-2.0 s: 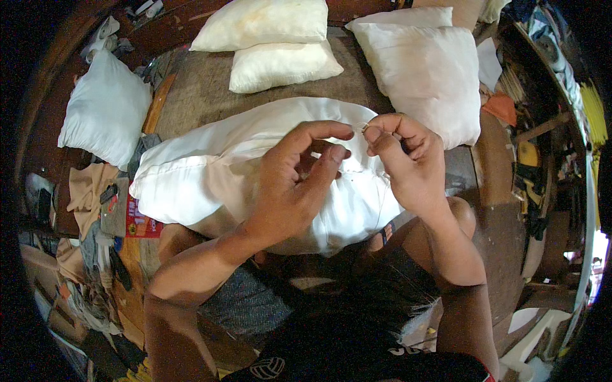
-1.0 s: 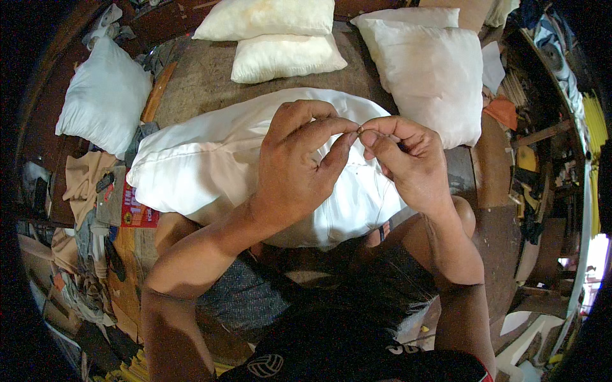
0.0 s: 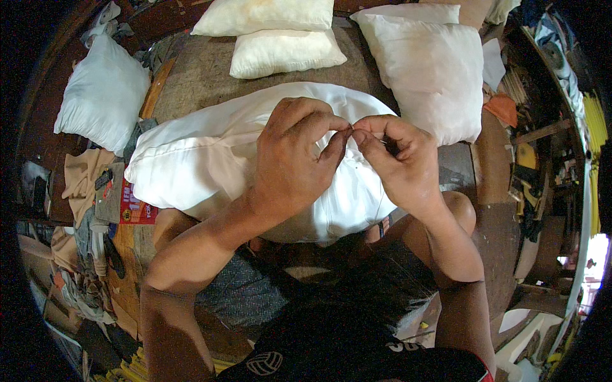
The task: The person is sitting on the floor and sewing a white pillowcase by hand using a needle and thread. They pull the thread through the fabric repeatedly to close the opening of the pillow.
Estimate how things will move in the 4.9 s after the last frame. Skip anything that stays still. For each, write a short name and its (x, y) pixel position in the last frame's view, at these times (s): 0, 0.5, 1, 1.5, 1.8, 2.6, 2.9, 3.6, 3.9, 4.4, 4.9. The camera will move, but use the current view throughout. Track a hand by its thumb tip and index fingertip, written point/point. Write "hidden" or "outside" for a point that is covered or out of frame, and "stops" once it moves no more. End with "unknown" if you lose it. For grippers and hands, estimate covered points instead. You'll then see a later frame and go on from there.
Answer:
needle with white thread: (353, 129) (351, 134) (365, 124) (364, 124) (379, 115) (363, 124) (364, 126) (364, 118) (373, 117) (371, 118) (344, 144)
left hand: (339, 136)/(339, 126) (335, 141)/(331, 132) (343, 131)/(347, 112) (337, 127)/(344, 133) (197, 42)/(221, 42) (355, 135)/(354, 113) (353, 131)/(349, 121) (337, 115)/(335, 113) (330, 109)/(324, 105) (351, 137)/(349, 130) (341, 128)/(348, 128)
right hand: (360, 139)/(356, 131) (360, 144)/(364, 136) (373, 132)/(372, 132) (374, 134)/(376, 129) (388, 121)/(390, 118) (375, 135)/(372, 130) (375, 137)/(373, 132) (379, 127)/(374, 121) (388, 123)/(385, 121) (383, 127)/(380, 124) (351, 159)/(356, 153)

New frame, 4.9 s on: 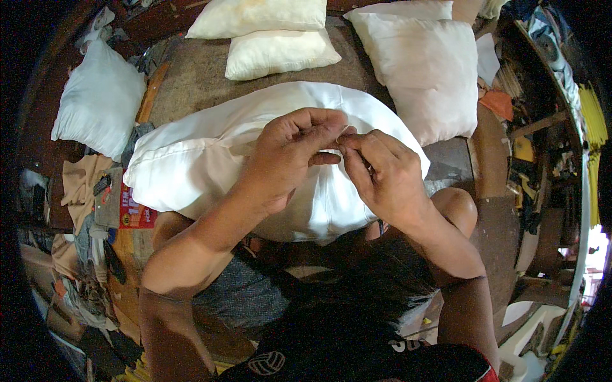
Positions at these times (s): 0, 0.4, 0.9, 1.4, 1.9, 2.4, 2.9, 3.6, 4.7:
red-handled scissors: hidden hidden hidden (413, 285) (396, 285) (393, 276) (488, 242) (375, 238) hidden
needle with white thread: (340, 139) (350, 144) (350, 148) (283, 112) (278, 119) (257, 118) (349, 148) (371, 179) (316, 106)
left hand: (337, 124)/(344, 124) (331, 134)/(333, 114) (321, 146)/(331, 139) (282, 109)/(279, 107) (275, 114)/(274, 109) (256, 120)/(255, 114) (346, 151)/(343, 148) (362, 184)/(358, 181) (292, 105)/(297, 100)
right hand: (348, 154)/(353, 149) (359, 147)/(354, 122) (380, 154)/(373, 143) (456, 201)/(457, 201) (390, 286)/(397, 282) (388, 278)/(389, 276) (479, 239)/(487, 234) (356, 256)/(365, 237) (429, 228)/(433, 230)

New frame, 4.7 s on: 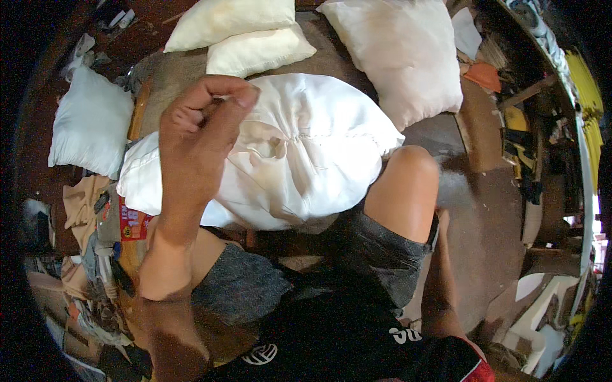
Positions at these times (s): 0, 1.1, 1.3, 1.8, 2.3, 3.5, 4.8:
needle with white thread: (258, 92) (447, 249) (467, 232) (514, 198) (542, 214) (478, 188) (401, 147)
left hand: (236, 95)/(242, 90) (49, 176)/(51, 176) (75, 228)/(79, 228) (138, 309)/(140, 310) (169, 319)/(166, 322) (243, 202)/(249, 199) (265, 158)/(265, 138)
right hand: (428, 208)/(432, 210) (454, 243)/(450, 239) (482, 227)/(480, 224) (534, 180)/(530, 170) (557, 197)/(561, 189) (483, 107)/(472, 82) (405, 137)/(395, 126)

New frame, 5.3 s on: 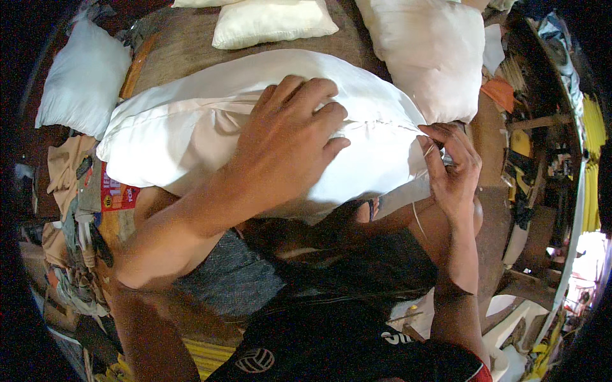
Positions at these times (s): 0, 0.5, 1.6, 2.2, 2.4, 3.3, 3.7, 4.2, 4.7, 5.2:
needle with white thread: (427, 148) (427, 147) (366, 119) (352, 117) (351, 117) (356, 113) (349, 114) (349, 114) (346, 114) (343, 119)
left hand: (335, 135)/(336, 121) (324, 142)/(326, 133) (330, 138)/(325, 124) (324, 134)/(332, 116) (324, 135)/(330, 119) (322, 131)/(327, 118) (317, 132)/(320, 121) stops
right hand: (431, 142)/(426, 129) (425, 141)/(422, 132) (385, 122)/(378, 111) (377, 116)/(367, 113) (377, 116)/(367, 114) (378, 115)/(368, 110) (372, 116)/(363, 112) (373, 117)/(364, 113) (372, 117)/(362, 114) (369, 116)/(355, 119)

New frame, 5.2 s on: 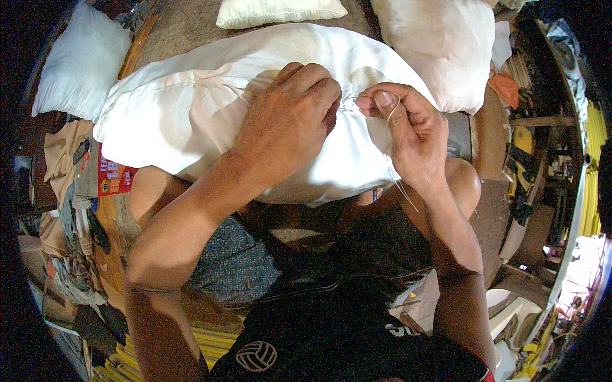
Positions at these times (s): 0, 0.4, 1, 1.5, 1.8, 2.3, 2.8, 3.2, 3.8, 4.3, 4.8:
large white satin pillow: (253, 113) (254, 113) (255, 115) (257, 114) (259, 110) (267, 109) (268, 110) (278, 108) (295, 116) (289, 108) (290, 108)
needle with white thread: (356, 97) (362, 95) (362, 97) (356, 104) (358, 100) (356, 99) (355, 99) (353, 99) (348, 102) (348, 110) (322, 114)
left hand: (325, 111)/(331, 96) (334, 110)/(331, 101) (341, 107)/(337, 99) (333, 122)/(335, 103) (333, 136)/(337, 115) (321, 125)/(332, 109) (315, 110)/(325, 91) (322, 131)/(320, 117) (304, 117)/(312, 100) (324, 127)/(336, 116) (287, 136)/(293, 132)
right hand: (383, 95)/(368, 98) (388, 88)/(368, 92) (387, 89)/(365, 94) (379, 93)/(362, 91) (381, 89)/(368, 87) (380, 89)/(366, 87) (378, 87)/(364, 86) (379, 89)/(364, 88) (375, 87)/(359, 89) (361, 85)/(349, 92) (358, 87)/(338, 90)

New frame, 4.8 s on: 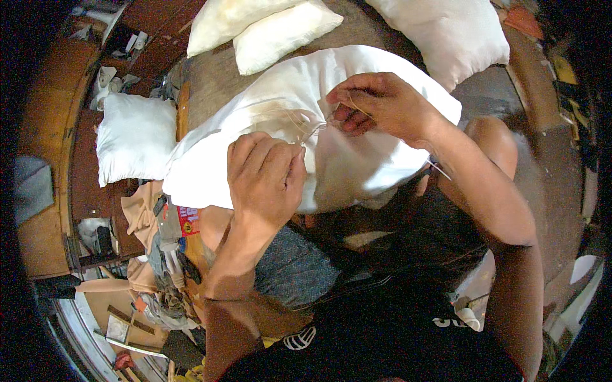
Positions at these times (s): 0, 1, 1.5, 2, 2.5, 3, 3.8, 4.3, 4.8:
large white satin pillow: (311, 129) (309, 135) (301, 135) (310, 132) (310, 132) (310, 132) (310, 132) (310, 132) (313, 142)
needle with white thread: (318, 128) (319, 116) (174, 177) (370, 248) (270, 255) (341, 278) (346, 280) (343, 73) (328, 106)
left hand: (295, 156)/(295, 151) (291, 111)/(297, 107) (132, 206)/(140, 169) (352, 259)/(348, 232) (244, 266)/(241, 260) (247, 303)/(246, 304) (242, 300)/(239, 296) (230, 142)/(231, 125) (301, 97)/(301, 88)
right hand: (338, 93)/(329, 102) (336, 122)/(329, 115) (345, 110)/(332, 92) (534, 265)/(524, 261) (550, 151)/(541, 130) (379, 280)/(348, 269) (367, 279)/(351, 272) (365, 83)/(351, 72) (360, 119)/(347, 109)

